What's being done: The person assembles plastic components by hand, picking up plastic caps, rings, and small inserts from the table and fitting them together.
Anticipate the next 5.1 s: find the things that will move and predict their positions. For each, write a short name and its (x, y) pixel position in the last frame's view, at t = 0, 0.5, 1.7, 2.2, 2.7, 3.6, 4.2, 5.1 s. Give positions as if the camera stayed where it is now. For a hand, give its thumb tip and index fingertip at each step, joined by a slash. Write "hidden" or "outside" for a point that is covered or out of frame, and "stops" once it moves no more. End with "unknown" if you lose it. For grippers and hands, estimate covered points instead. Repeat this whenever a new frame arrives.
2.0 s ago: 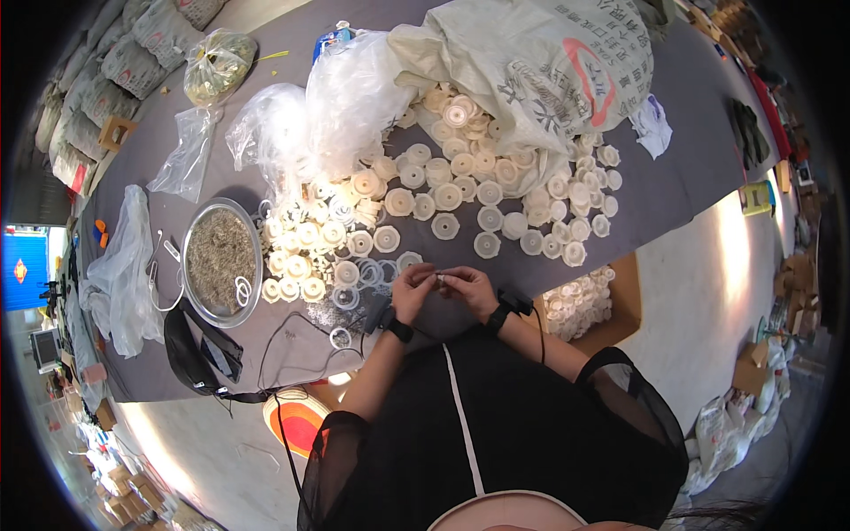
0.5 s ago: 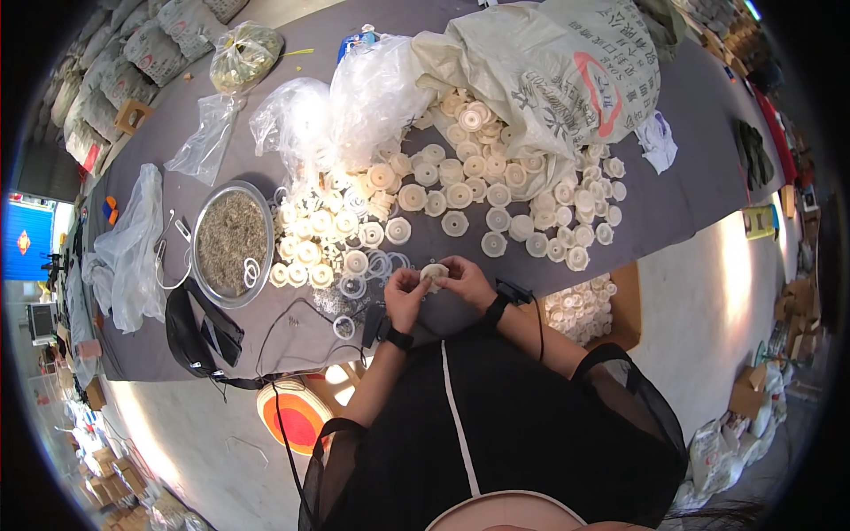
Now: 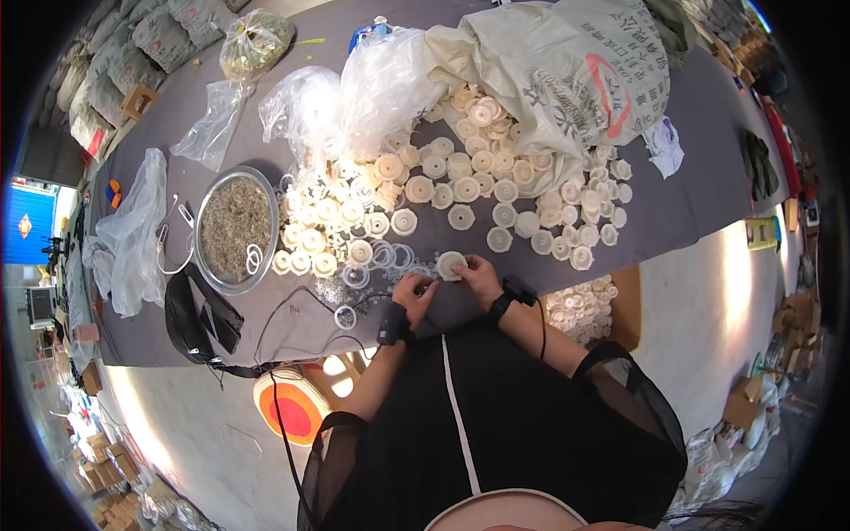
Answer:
cream plastic cap assembly: (452, 265) (446, 275) (434, 296) (444, 289) (436, 287) (400, 297) (343, 300) (349, 304)
left hand: (434, 285)/(429, 282) (425, 288)/(422, 284) (423, 294)/(424, 287) (430, 293)/(432, 290) (424, 287)/(427, 289) (381, 290)/(393, 293) (215, 325)/(214, 326) (232, 321)/(211, 325)
right hand: (454, 265)/(455, 261) (449, 275)/(451, 266) (445, 299)/(438, 285) (449, 297)/(447, 283) (436, 295)/(437, 284) (400, 307)/(400, 294) (343, 301)/(349, 293) (349, 305)/(353, 299)

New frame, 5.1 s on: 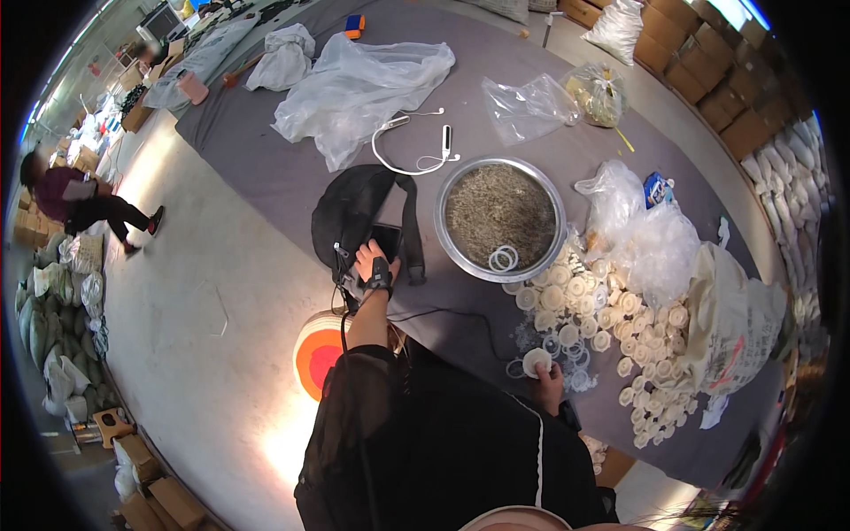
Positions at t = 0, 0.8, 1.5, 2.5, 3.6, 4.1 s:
cream plastic cap assembly: (537, 362) (524, 362) (557, 337) hidden hidden hidden
left hand: (394, 261)/(370, 242) (519, 363)/(520, 356) (548, 337)/(548, 342) (549, 385)/(549, 373) (507, 372)/(515, 351) (521, 359)/(526, 345)
right hand: (540, 364)/(540, 361) (524, 366)/(527, 360) (570, 386)/(562, 384) (597, 351)/(609, 337) (565, 380)/(582, 366) (585, 324)/(586, 318)

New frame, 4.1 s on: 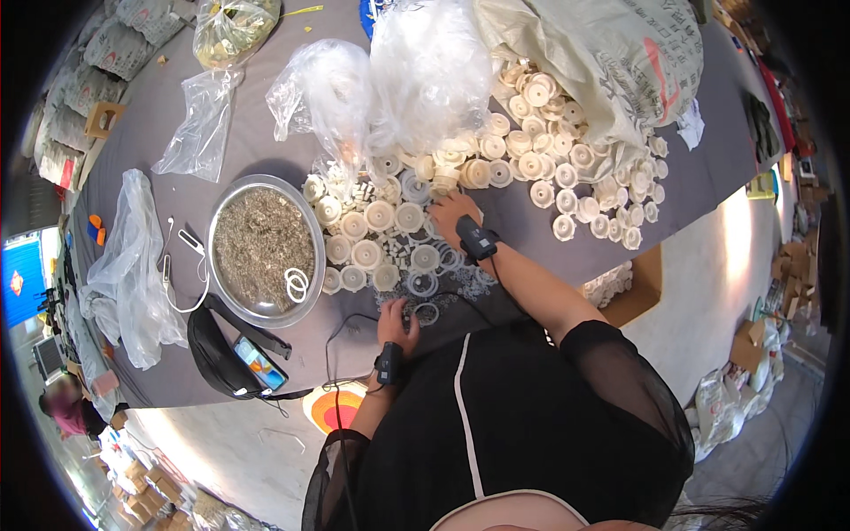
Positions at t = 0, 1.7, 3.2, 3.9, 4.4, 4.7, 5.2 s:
translucent plastic cap: hidden (439, 225) (447, 238) (451, 240) hidden hidden hidden
left hand: (412, 316)/(404, 300) (434, 293)/(433, 283) (459, 292)/(457, 283) (453, 297)/(451, 290) (461, 280)/(456, 276) (465, 284)/(460, 276) (464, 286)/(458, 279)
right hand: (437, 218)/(432, 212) (449, 230)/(448, 224) (453, 243)/(454, 242) (447, 251)/(455, 242) (455, 242)/(466, 233) (462, 236)/(471, 225) (466, 232)/(473, 226)

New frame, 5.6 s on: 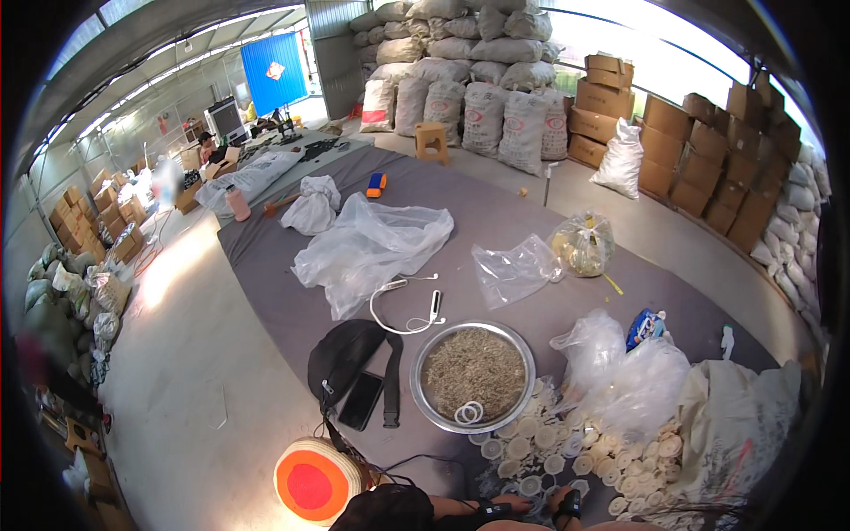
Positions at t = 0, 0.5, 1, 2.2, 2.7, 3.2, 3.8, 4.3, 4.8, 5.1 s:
left hand: (519, 516)/(526, 511) (528, 502)/(533, 496) (518, 514)/(518, 512) (490, 517)/(495, 518) (491, 502)/(498, 505) (504, 507)/(513, 510) (525, 513)/(528, 514) (524, 509)/(527, 503) (517, 513)/(520, 506) (546, 497)/(550, 492)
right hand: (548, 501)/(557, 498) (535, 500)/(531, 503) (515, 512)/(515, 508) (500, 502)/(502, 506) (504, 505)/(498, 511) (497, 508)/(495, 505) (530, 518)/(526, 515) (527, 510)/(522, 506) (530, 516)/(529, 511) outside/(546, 527)

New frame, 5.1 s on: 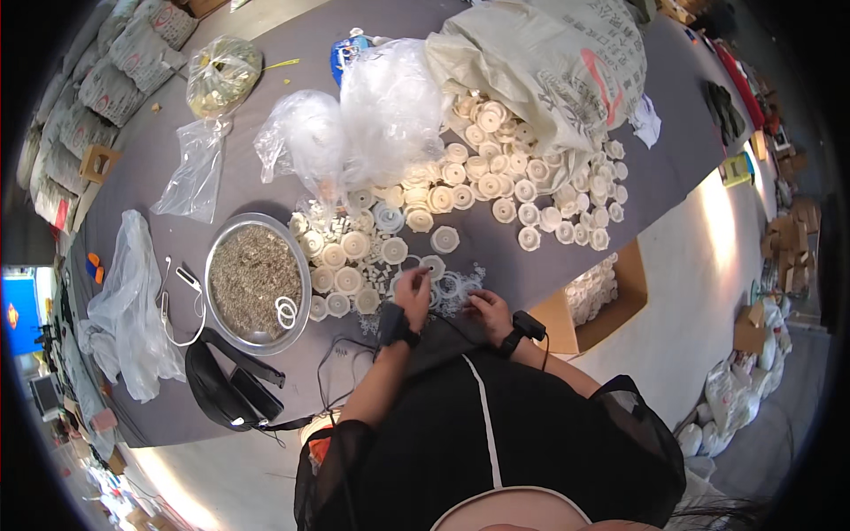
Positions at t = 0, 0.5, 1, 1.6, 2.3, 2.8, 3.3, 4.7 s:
cream plastic wheel cap: (420, 219) (420, 219) (414, 216) (451, 268) (438, 285) (458, 285) (487, 278) (513, 282)
left hand: (428, 280)/(426, 271) (437, 255)/(430, 239) (421, 234)/(419, 215) (442, 271)/(445, 260) (429, 294)/(430, 277) (447, 292)/(449, 275) (477, 283)/(474, 267) (477, 267)/(477, 262)
right hand: (473, 297)/(468, 293) (488, 282)/(483, 276) (488, 292)/(482, 287) (466, 275)/(458, 268) (444, 289)/(446, 276) (457, 289)/(456, 278) (485, 281)/(482, 272) (512, 287)/(515, 277)

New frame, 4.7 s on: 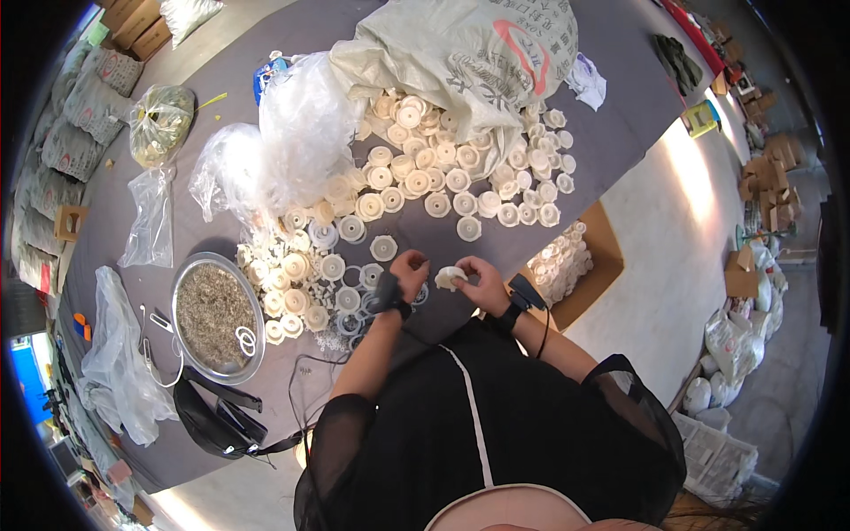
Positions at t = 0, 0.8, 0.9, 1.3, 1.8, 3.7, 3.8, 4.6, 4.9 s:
cream plastic wheel cap: (450, 277) (405, 316) (401, 319) (389, 326) (386, 332) hidden hidden hidden hidden
left hand: (423, 265)/(422, 260) (390, 311)/(391, 304) (386, 315)/(388, 307) (375, 333)/(379, 315) (383, 346)/(375, 325) (387, 333)/(382, 322) (385, 334)/(380, 322) (338, 313)/(334, 310) (340, 310)/(336, 313)
right hand: (455, 282)/(457, 271) (415, 316)/(407, 305) (412, 319)/(403, 308) (402, 325)/(395, 314) (401, 329)/(393, 320) (389, 273)/(381, 267) (389, 274)/(382, 268) (386, 316)/(379, 306) (387, 320)/(381, 311)

